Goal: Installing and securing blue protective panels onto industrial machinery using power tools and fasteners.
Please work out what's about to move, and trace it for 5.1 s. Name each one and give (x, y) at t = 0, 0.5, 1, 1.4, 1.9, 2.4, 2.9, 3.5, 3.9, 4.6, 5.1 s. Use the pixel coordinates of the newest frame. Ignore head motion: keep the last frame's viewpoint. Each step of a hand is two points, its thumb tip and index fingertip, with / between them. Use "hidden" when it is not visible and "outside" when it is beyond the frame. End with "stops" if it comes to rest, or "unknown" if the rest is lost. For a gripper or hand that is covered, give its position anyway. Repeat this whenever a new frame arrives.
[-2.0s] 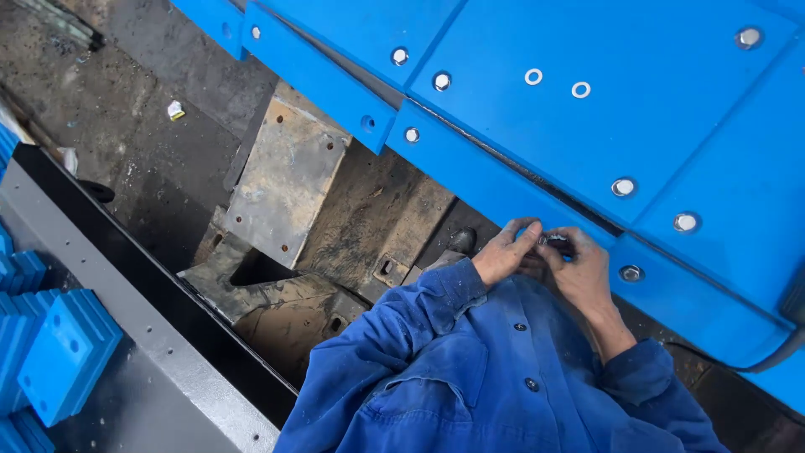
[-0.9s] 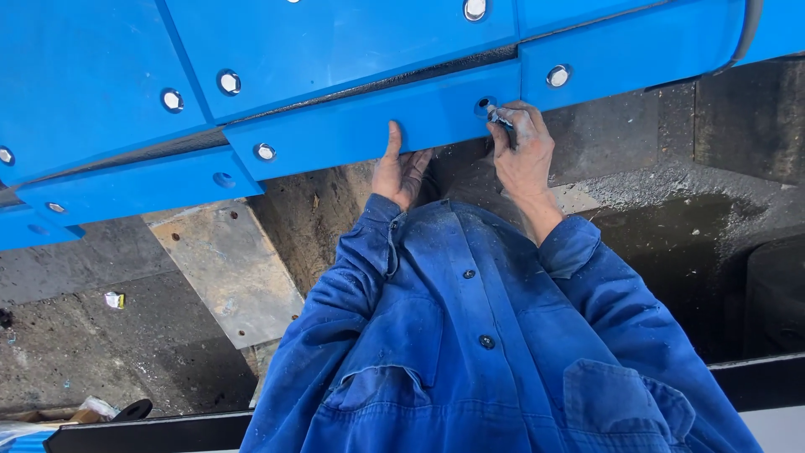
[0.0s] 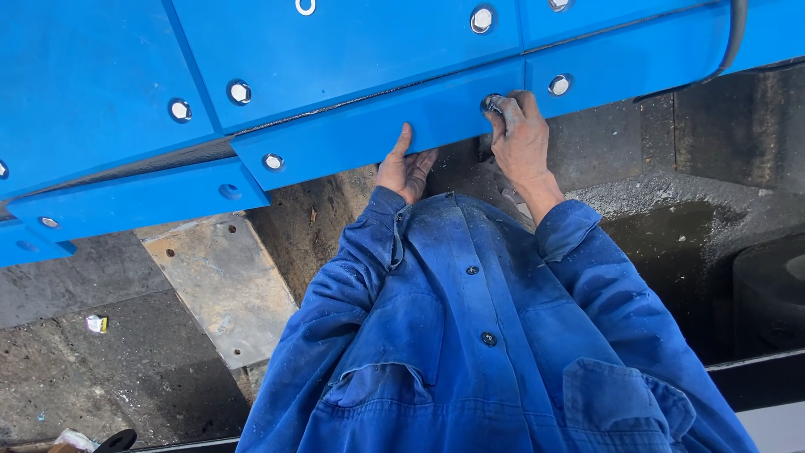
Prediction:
silver hex bolt with washer: (491, 104) (486, 99) (487, 99) (489, 100) (484, 104) (485, 103) (490, 120) (480, 118) (478, 117) (445, 90) (445, 90)
narrow blue edge panel: (381, 125) (377, 123) (378, 124) (379, 122) (377, 124) (382, 125) (389, 136) (384, 140) (375, 139) (327, 120) (341, 73)
left hand: (405, 130)/(413, 132) (404, 131)/(412, 136) (404, 131)/(412, 135) (406, 132)/(414, 135) (404, 135)/(412, 136) (410, 133)/(420, 131) (417, 144)/(429, 140) (409, 143)/(423, 142) (402, 144)/(417, 143) (429, 146)/(411, 119) (459, 131)/(449, 64)
right hand: (488, 116)/(496, 100) (478, 111)/(495, 94) (481, 110)/(497, 101) (484, 111)/(495, 95) (484, 115)/(491, 99) (490, 112)/(492, 97) (500, 126)/(501, 112) (484, 126)/(488, 109) (481, 128)/(498, 115) (455, 174)/(467, 162) (617, 73)/(648, 51)

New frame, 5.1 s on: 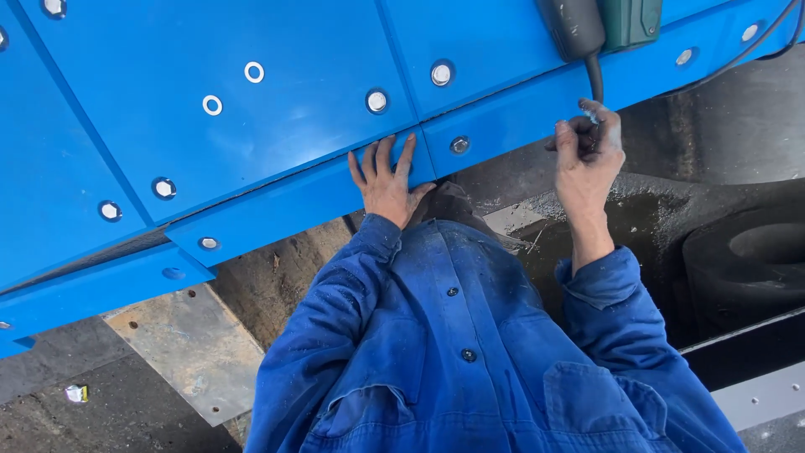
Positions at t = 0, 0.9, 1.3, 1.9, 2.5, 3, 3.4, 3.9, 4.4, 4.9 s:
green and silver impact wrench: (631, 21) outside (715, 174) (509, 236) (468, 239) (479, 240) (474, 245) (476, 249) (479, 252) (470, 254)
left hand: (435, 188)/(413, 137) (435, 173)/(404, 117) (433, 180)/(404, 126) (427, 197)/(400, 140) (427, 190)/(399, 144) (430, 194)/(404, 144) stops
right hand: (560, 123)/(580, 103) outside (652, 188)/(657, 185) (504, 268)/(492, 247) (496, 249)/(495, 219) (494, 246)/(499, 230) (492, 247)/(495, 229) (490, 252)/(494, 242) (480, 255)/(487, 248) (486, 252)/(494, 239)

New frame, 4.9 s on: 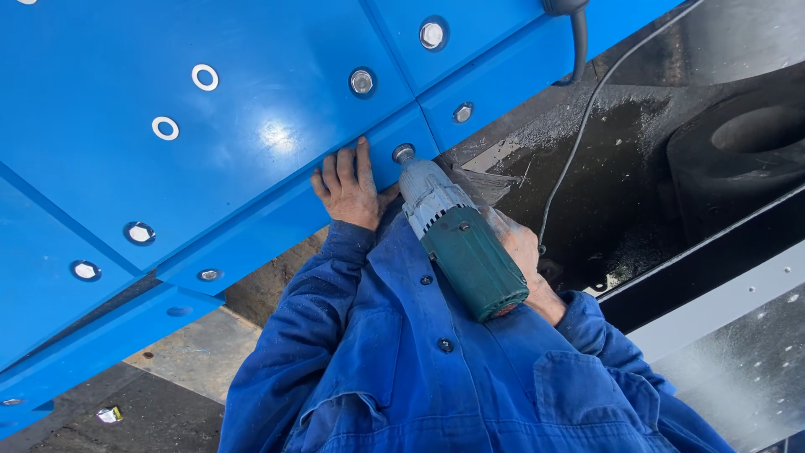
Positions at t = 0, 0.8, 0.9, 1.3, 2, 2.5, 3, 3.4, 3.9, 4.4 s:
green and silver impact wrench: (459, 239) (455, 232) (455, 231) (444, 235) (517, 199) (519, 202) (496, 205) (504, 211) (500, 200) (493, 192)
left hand: (396, 187)/(359, 142) (393, 185)/(354, 144) (393, 187)/(355, 143) (385, 187)/(357, 144) (394, 185)/(348, 144) (391, 183)/(345, 144) (439, 160)/(422, 104) (434, 151)/(398, 108) (431, 146)/(397, 102) (437, 144)/(389, 100)
right hand: (471, 237)/(477, 221) (469, 233)/(474, 215) (470, 233)/(474, 214) (470, 232)/(467, 206) (521, 217)/(526, 192) (545, 196)/(539, 173) (524, 204)/(522, 180) (523, 209)/(526, 202) (510, 205)/(514, 188) (511, 194)/(517, 174)

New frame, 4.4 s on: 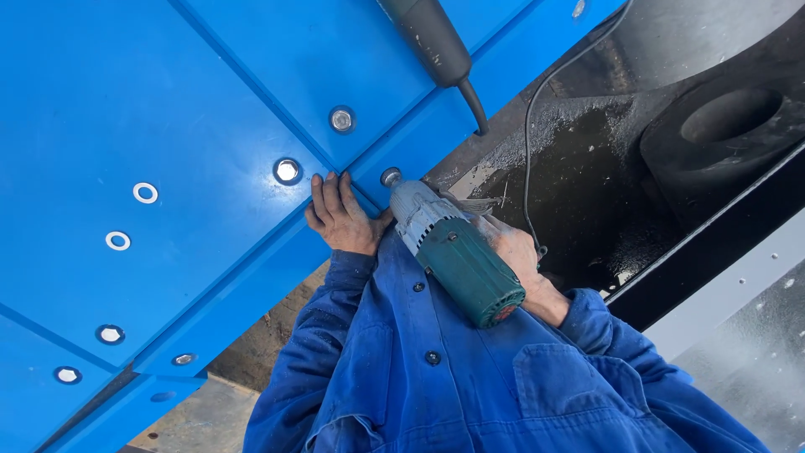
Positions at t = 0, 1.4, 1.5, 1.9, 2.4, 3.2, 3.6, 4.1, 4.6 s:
green and silver impact wrench: (453, 252) (453, 240) (485, 241) (680, 185) outside outside outside outside outside
left hand: (399, 206)/(345, 177) (399, 202)/(348, 165) (402, 198)/(348, 163) (362, 201)/(303, 198) (407, 124)/(347, 119) (407, 134)/(348, 133) (415, 128)/(355, 127) (412, 125)/(351, 125) (409, 130)/(348, 130)
right hand: (469, 253)/(473, 232) (481, 253)/(483, 240) (505, 263)/(493, 243) (621, 204)/(634, 177) (732, 34)/(754, 17) outside outside outside outside

